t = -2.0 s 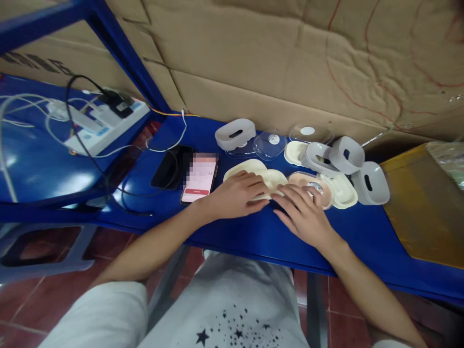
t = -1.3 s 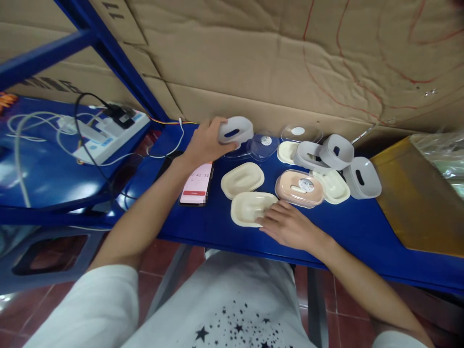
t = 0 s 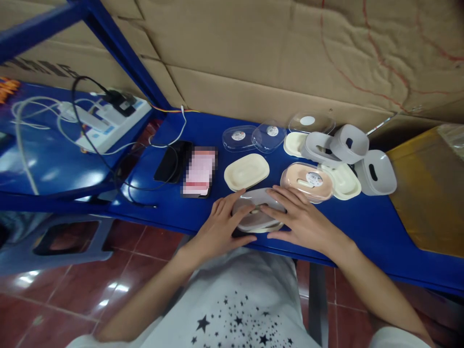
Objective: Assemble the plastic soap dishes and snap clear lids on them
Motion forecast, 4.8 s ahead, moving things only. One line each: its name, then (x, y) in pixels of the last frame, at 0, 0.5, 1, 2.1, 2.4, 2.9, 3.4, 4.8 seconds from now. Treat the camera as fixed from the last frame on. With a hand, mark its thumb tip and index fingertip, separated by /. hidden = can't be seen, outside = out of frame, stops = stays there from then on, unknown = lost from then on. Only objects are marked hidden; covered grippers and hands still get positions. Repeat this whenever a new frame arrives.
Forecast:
gray slotted soap dish: (257, 208) (255, 210) (261, 203) (259, 205) (260, 203) (261, 202) (263, 204) (248, 159)
cream oval soap tray: (246, 172) (246, 172) (246, 172) (246, 172) (246, 172) (246, 172) (246, 172) (242, 124)
clear lid with sticker: (239, 138) (239, 138) (242, 135) (259, 200) (260, 199) (260, 198) (263, 201) (249, 154)
left hand: (254, 237)/(257, 208) (253, 232)/(257, 201) (243, 149)/(247, 125) (258, 224)/(265, 190) (256, 221)/(264, 191) (262, 217)/(268, 192) (260, 227)/(267, 189) (234, 146)/(237, 118)
right hand: (268, 232)/(261, 208) (262, 229)/(254, 212) (264, 224)/(259, 204) (269, 220)/(260, 198) (267, 219)/(262, 197) (271, 218)/(269, 197) (271, 223)/(270, 203) (261, 184)/(253, 164)

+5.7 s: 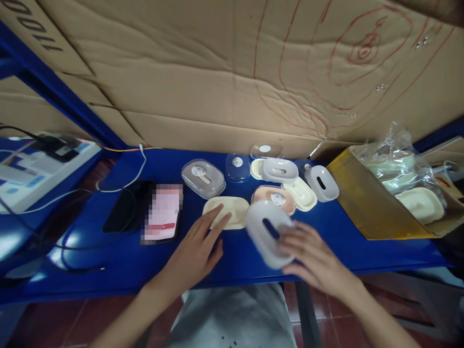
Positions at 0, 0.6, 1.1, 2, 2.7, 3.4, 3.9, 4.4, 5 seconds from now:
gray slotted soap dish: (270, 233) (226, 263) (212, 255) (242, 244) (241, 242) (239, 241) (238, 240) (235, 242) (233, 240)
cream oval soap tray: (227, 213) (227, 210) (238, 221) (242, 245) (241, 241) (238, 240) (237, 240) hidden hidden
clear lid with sticker: (268, 151) (268, 151) (268, 151) (268, 151) (268, 151) (267, 151) (258, 185) (238, 236) (234, 237)
left hand: (218, 240)/(233, 215) (215, 282)/(217, 280) (200, 280)/(199, 278) (239, 270)/(241, 260) (229, 259)/(236, 247) (226, 259)/(232, 241) (228, 261)/(230, 234) (229, 263)/(224, 227) (228, 263)/(225, 227)
right hand: (285, 268)/(277, 247) (264, 240)/(243, 228) (259, 245)/(242, 238) (263, 258)/(248, 248) (301, 217)/(302, 201) (276, 154)/(276, 140) (265, 191)/(263, 183) (253, 260)/(243, 253) (250, 260)/(232, 250)

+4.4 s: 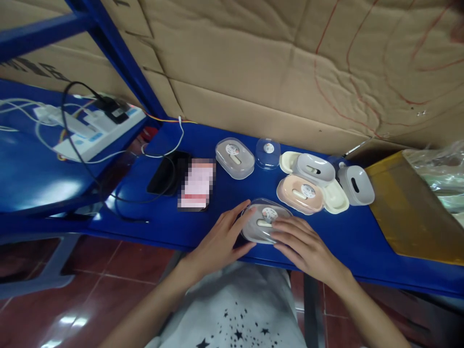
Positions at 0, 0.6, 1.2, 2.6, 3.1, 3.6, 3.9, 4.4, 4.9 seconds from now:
gray slotted soap dish: (265, 224) (263, 223) (261, 229) (261, 168) (260, 153) (260, 149) stops
cream oval soap tray: (335, 197) (335, 197) (335, 197) (335, 197) (335, 197) (335, 197) (335, 197) (336, 196) (302, 204)
clear lid with sticker: (267, 219) (263, 220) (260, 225) (261, 164) (260, 149) (260, 144) stops
clear lid with sticker: (268, 153) (268, 153) (268, 153) (326, 169) (335, 172) (339, 172) (332, 166) (328, 158) (328, 158)
peach lidded soap dish: (301, 194) (301, 194) (301, 194) (301, 194) (301, 194) (288, 193) (261, 176) (257, 171) (257, 171)
left hand: (253, 242)/(256, 208) (253, 242)/(256, 208) (250, 246)/(250, 219) (254, 178)/(257, 166) (268, 162)/(277, 151) (282, 205)/(293, 193) (261, 186)/(266, 171) (283, 211)/(291, 203) (281, 220)/(283, 210)
right hand: (279, 245)/(270, 236) (274, 244)/(260, 231) (268, 219)/(258, 204) (328, 183)/(331, 171) (337, 179)/(336, 167) (333, 185)/(330, 169) (334, 183)/(325, 169) (323, 186)/(325, 188) (308, 197)/(303, 188)

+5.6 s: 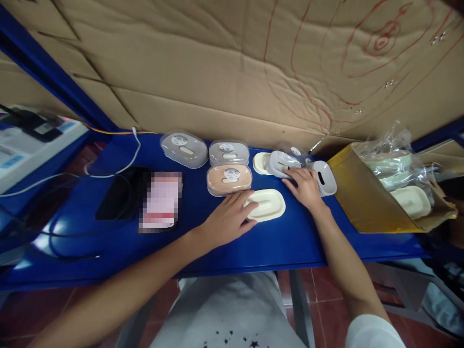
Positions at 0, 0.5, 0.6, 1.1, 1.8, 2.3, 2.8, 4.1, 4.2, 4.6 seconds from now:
gray slotted soap dish: (287, 165) (265, 197) (263, 202) (261, 203) (260, 213) (259, 213) (260, 209) (261, 207) (260, 207) (257, 207)
cream oval soap tray: (264, 205) (257, 212) (257, 215) hidden hidden hidden hidden hidden hidden hidden
cream oval soap tray: (263, 163) (263, 163) (263, 163) (263, 163) (274, 180) (263, 181) stops
clear lid with sticker: (291, 151) (291, 151) (291, 151) (291, 151) (291, 151) (289, 166) (278, 175) (260, 202) (259, 203) (256, 203)
left hand: (254, 219)/(257, 207) (243, 212)/(254, 192) (245, 213)/(256, 196) (247, 216)/(253, 205) (249, 224)/(252, 210) (248, 227)/(257, 203) (252, 225)/(256, 187) (251, 222)/(259, 188) stops
right hand: (284, 179)/(283, 172) (272, 211)/(267, 207) (268, 215)/(263, 211) (259, 226)/(252, 219) (290, 178)/(285, 166) (287, 178)/(288, 167) (294, 186)/(287, 172) (270, 224)/(261, 213) (266, 224)/(257, 207) (261, 224)/(252, 199)

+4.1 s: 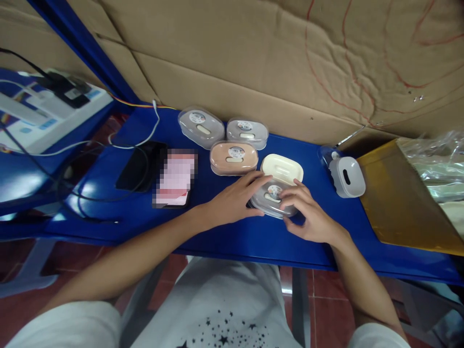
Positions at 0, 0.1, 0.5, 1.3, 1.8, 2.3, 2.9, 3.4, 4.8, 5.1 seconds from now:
gray slotted soap dish: (275, 199) (274, 199) (270, 199) (280, 178) (284, 154) stops
gray slotted soap dish: (347, 177) (347, 177) (347, 177) (347, 177) (347, 172) (350, 190) (354, 215) stops
cream oval soap tray: (282, 169) (282, 169) (282, 169) (317, 173) (335, 189) (297, 195) (278, 196) (272, 197) (267, 196) (265, 195)
clear lid with sticker: (275, 194) (274, 194) (270, 195) (282, 174) (285, 149) stops
clear lid with sticker: (332, 158) (332, 158) (332, 158) (332, 158) (332, 158) (332, 158) (327, 171) (277, 197) (268, 195) (268, 194)
left hand: (262, 213)/(276, 179) (262, 212)/(276, 181) (264, 214)/(275, 181) (278, 189)/(280, 179) (296, 188)/(313, 185) (282, 214)/(290, 207) (255, 211)/(268, 196) (257, 207)/(269, 178) (257, 216)/(272, 186) (256, 213)/(271, 183)
right hand: (282, 218)/(275, 206) (278, 217)/(271, 199) (273, 217)/(266, 189) (309, 181)/(306, 169) (334, 177)/(347, 164) unknown

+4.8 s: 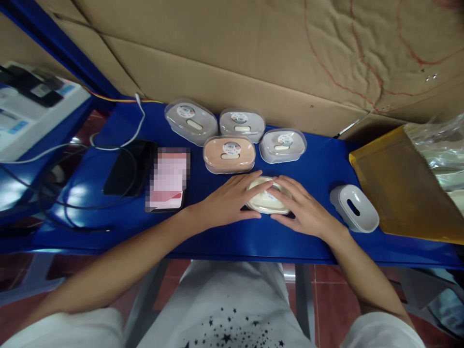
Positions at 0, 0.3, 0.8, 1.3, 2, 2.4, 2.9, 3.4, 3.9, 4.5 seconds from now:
gray slotted soap dish: (355, 208) (355, 208) (355, 208) (355, 208) (276, 237) (271, 236) (271, 236) (292, 212) (255, 213) (255, 216)
cream oval soap tray: (267, 196) (265, 195) (265, 196) (259, 197) (278, 216) (271, 219) (263, 202) (237, 200) (256, 212) (255, 214)
clear lid with sticker: (268, 192) (267, 192) (265, 192) (294, 181) (297, 182) (294, 182) (304, 186) stops
left hand: (257, 214)/(272, 183) (256, 211)/(271, 180) (254, 211)/(270, 179) (243, 210)/(254, 193) (257, 233)/(270, 209) (259, 238)/(261, 216) (252, 222)/(251, 203) (232, 218)/(229, 198) (242, 232)/(247, 202) (240, 235)/(247, 205)
right hand: (274, 216)/(267, 188) (272, 216)/(262, 190) (271, 215)/(260, 193) (301, 199)/(298, 175) (292, 246)/(290, 230) (297, 204)/(296, 184) (303, 208)/(303, 190) (304, 236)/(303, 224) (274, 233)/(261, 224) (299, 205)/(305, 180)

